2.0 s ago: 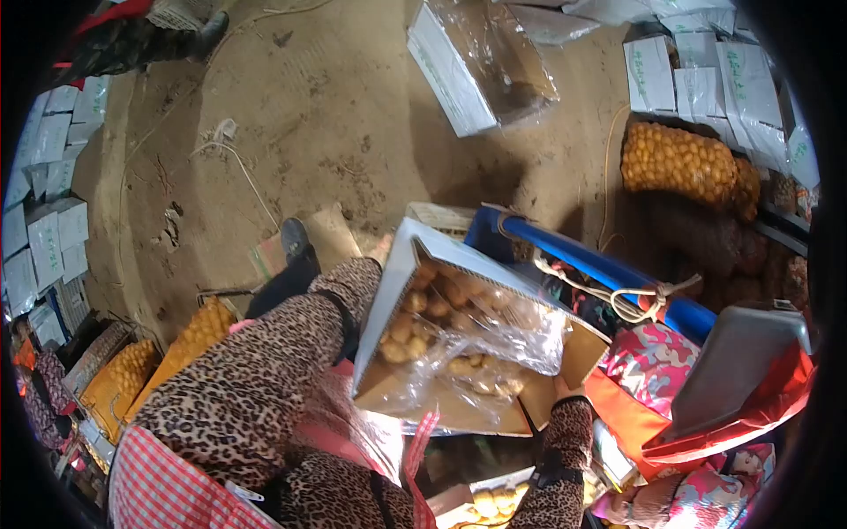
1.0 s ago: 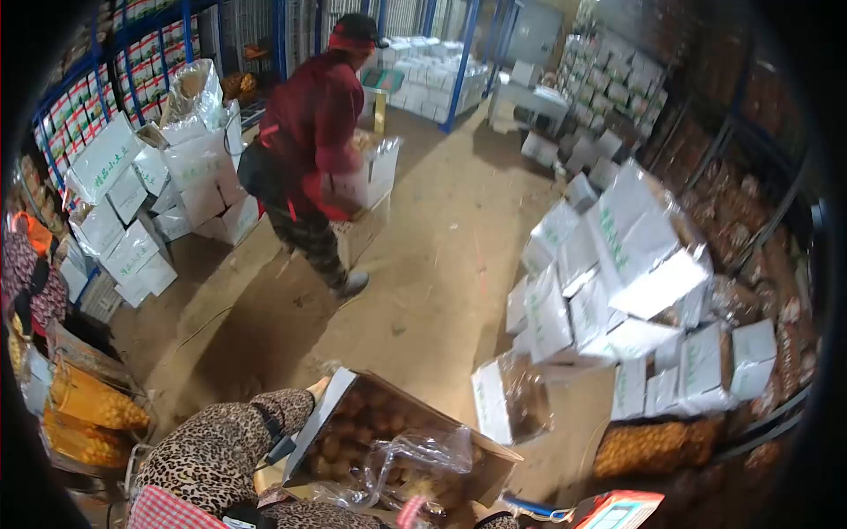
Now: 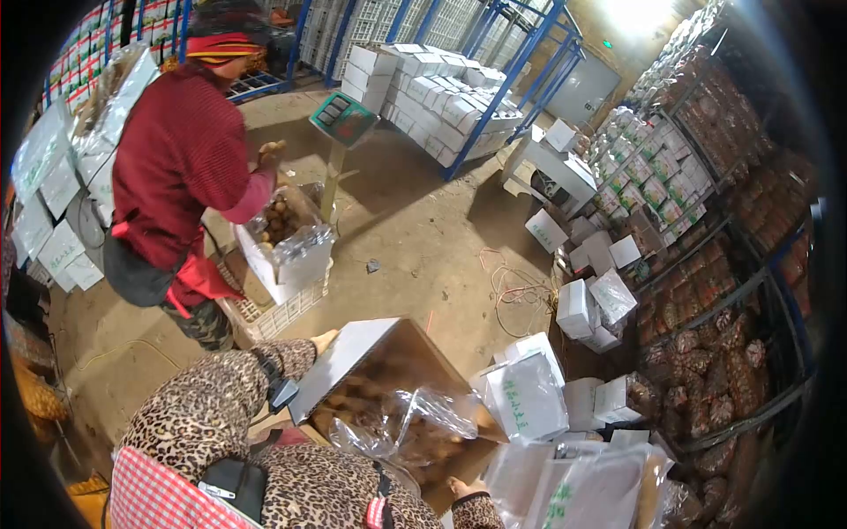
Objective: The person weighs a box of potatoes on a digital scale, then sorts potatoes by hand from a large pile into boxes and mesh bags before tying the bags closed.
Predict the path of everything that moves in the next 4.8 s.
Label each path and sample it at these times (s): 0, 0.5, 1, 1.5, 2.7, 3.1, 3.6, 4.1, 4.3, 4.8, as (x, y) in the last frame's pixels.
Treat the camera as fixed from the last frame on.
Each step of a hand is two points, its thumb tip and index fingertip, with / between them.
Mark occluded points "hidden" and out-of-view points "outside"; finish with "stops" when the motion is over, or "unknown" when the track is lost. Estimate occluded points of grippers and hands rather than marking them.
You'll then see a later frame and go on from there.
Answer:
open white cardboard box of potatoes with plastic liner: (394, 413) (461, 284) (469, 202) (434, 146) (412, 134) (395, 137) (388, 135) stops
left hand: (335, 333)/(339, 345) (415, 226)/(412, 238) (432, 155)/(430, 165) (405, 118)/(404, 126) (390, 115)/(389, 120) (384, 112)/(380, 116) (382, 107)/(380, 112) (392, 99)/(390, 103) (398, 100)/(396, 101) (431, 120)/(433, 125)
right hand: (452, 481)/(454, 480) (523, 315)/(526, 316) (517, 208)/(518, 212) (480, 142)/(481, 146) (439, 116)/(440, 119) (418, 129)/(419, 134) (407, 132)/(408, 138) (412, 122)/(408, 126) (377, 112)/(372, 114) (353, 128)/(350, 134)

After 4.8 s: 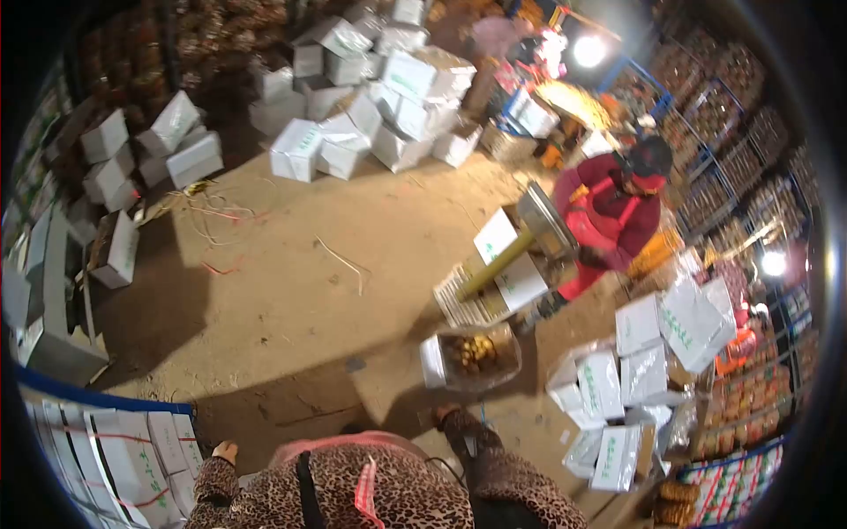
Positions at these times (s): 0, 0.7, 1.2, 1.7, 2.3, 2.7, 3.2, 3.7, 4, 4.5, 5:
left hand: (235, 446)/(230, 441) (260, 216)/(255, 219) (338, 171)/(334, 174) (452, 140)/(450, 143) (500, 173)/(500, 177) (503, 164)/(502, 168) (510, 167)/(509, 171) (510, 164)/(508, 168) (507, 167)/(506, 172) (500, 166)/(497, 168) (501, 166)/(498, 166)
right hand: (431, 423)/(434, 415) (427, 306)/(424, 315) (458, 217)/(453, 225) (450, 221)/(441, 227) (462, 198)/(455, 203) (456, 174)/(449, 178) (466, 183)/(458, 186) (461, 182)/(453, 186) (467, 183)/(458, 187) (462, 181)/(454, 183) (450, 177)/(444, 180)

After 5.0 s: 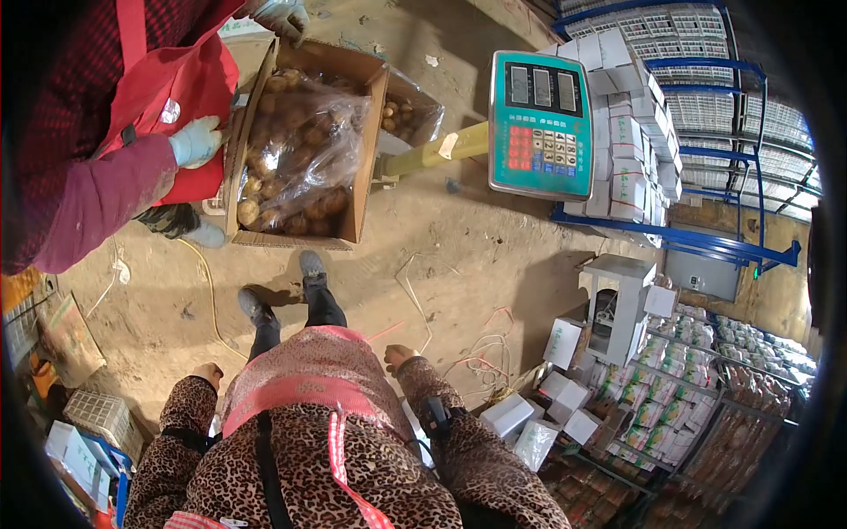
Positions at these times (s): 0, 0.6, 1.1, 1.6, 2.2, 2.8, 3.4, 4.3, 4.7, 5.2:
left hand: (218, 375)/(220, 375) (223, 373)/(215, 376) (237, 376)/(223, 382) (213, 375)/(207, 377) (190, 369)/(192, 360) (202, 369)/(204, 367) (213, 372)/(212, 367) (140, 369)/(141, 372) (105, 335)/(112, 344) (91, 358)/(91, 349)
right hand: (385, 349)/(384, 349) (380, 349)/(377, 349) (390, 349)/(388, 346) (378, 356)/(374, 357) (372, 317)/(370, 317) (395, 298)/(395, 291) (393, 272)/(391, 270) (333, 361)/(336, 354) (272, 310)/(274, 308) (256, 346)/(259, 336)

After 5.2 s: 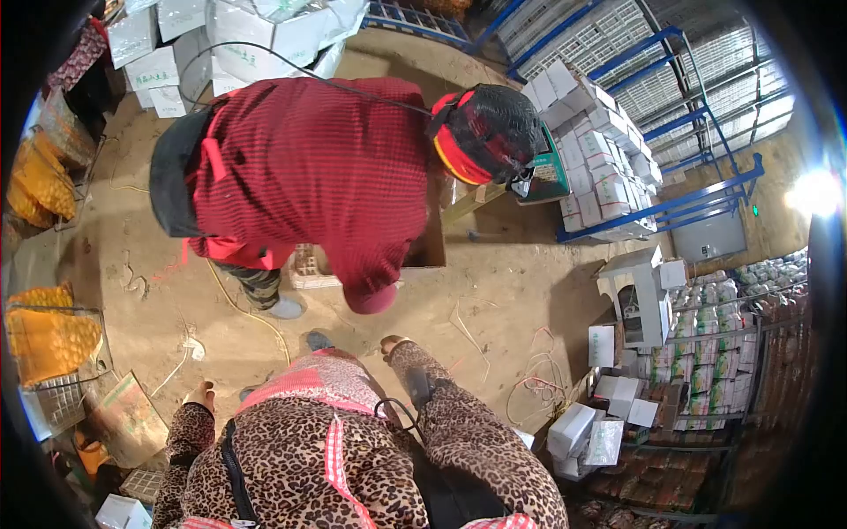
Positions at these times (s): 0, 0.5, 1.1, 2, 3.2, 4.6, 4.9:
left hand: (211, 395)/(209, 389) (169, 460)/(165, 459) (159, 444)/(158, 437) (117, 478)/(126, 481) unknown
right hand: (382, 359)/(381, 353) (318, 388)/(322, 385) (223, 360)/(228, 349) (82, 327)/(87, 319) unknown

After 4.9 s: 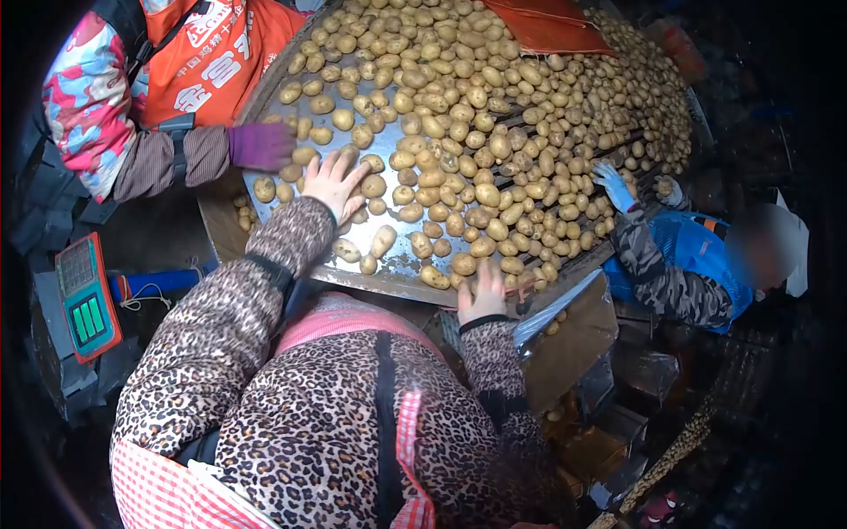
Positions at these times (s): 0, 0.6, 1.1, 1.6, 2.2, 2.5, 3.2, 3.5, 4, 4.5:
batch of loose yellow potatoes: (357, 192) (348, 214) (349, 207) (382, 208) (386, 205) (386, 205) (386, 205) (418, 223) (447, 238) (415, 226)
left hand: (361, 206)/(370, 172) (348, 280)/(366, 249) (348, 280)/(364, 248) (348, 279)/(362, 246) (479, 264)/(459, 248) (435, 227)/(433, 234) (413, 308)/(415, 299) (396, 311)/(410, 303) (403, 253)/(434, 236) (363, 280)/(376, 258)
right hand: (465, 281)/(487, 256) (399, 249)/(402, 220) (374, 227)/(381, 187) (456, 161)/(462, 140) (464, 222)/(441, 221) (489, 225)/(461, 226) (482, 233)/(516, 221) (396, 246)/(409, 214) (446, 259)/(459, 235) (495, 243)/(522, 238)

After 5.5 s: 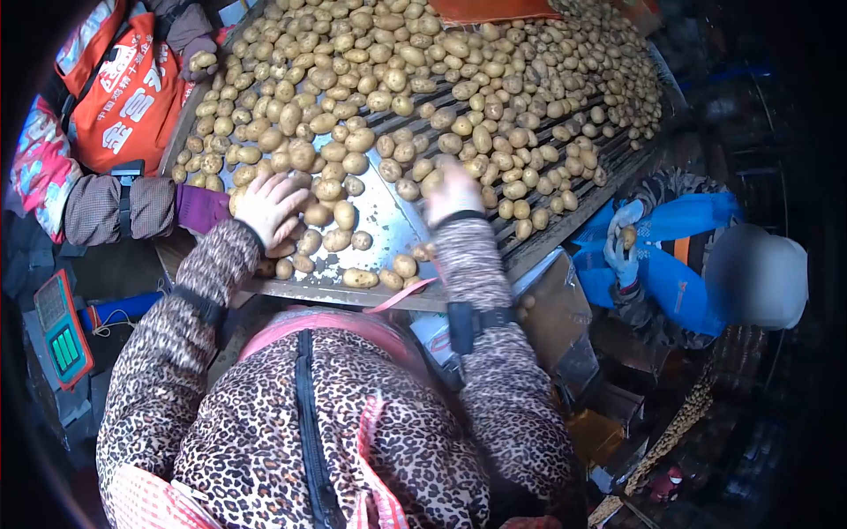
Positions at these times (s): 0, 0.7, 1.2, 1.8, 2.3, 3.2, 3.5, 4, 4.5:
batch of loose yellow potatoes: (311, 205) (319, 197) (309, 205) (321, 196) (301, 191) (301, 191) (301, 191) (313, 207) (307, 227)
left hand: (292, 223)/(304, 190) (292, 261)/(304, 242) (281, 283)/(291, 265) (277, 267)/(285, 251) (270, 267)/(281, 252) (250, 276)/(258, 263) (259, 263)/(269, 242) (323, 204)/(336, 175) (364, 278)/(387, 250)
right hand: (435, 195)/(437, 170) (415, 218)/(429, 190) (469, 172)/(486, 152) (384, 193)/(386, 180) (401, 164)/(417, 150) (399, 121)/(409, 110) (416, 137)/(413, 144) (511, 280)/(516, 263) (446, 250)/(461, 204)

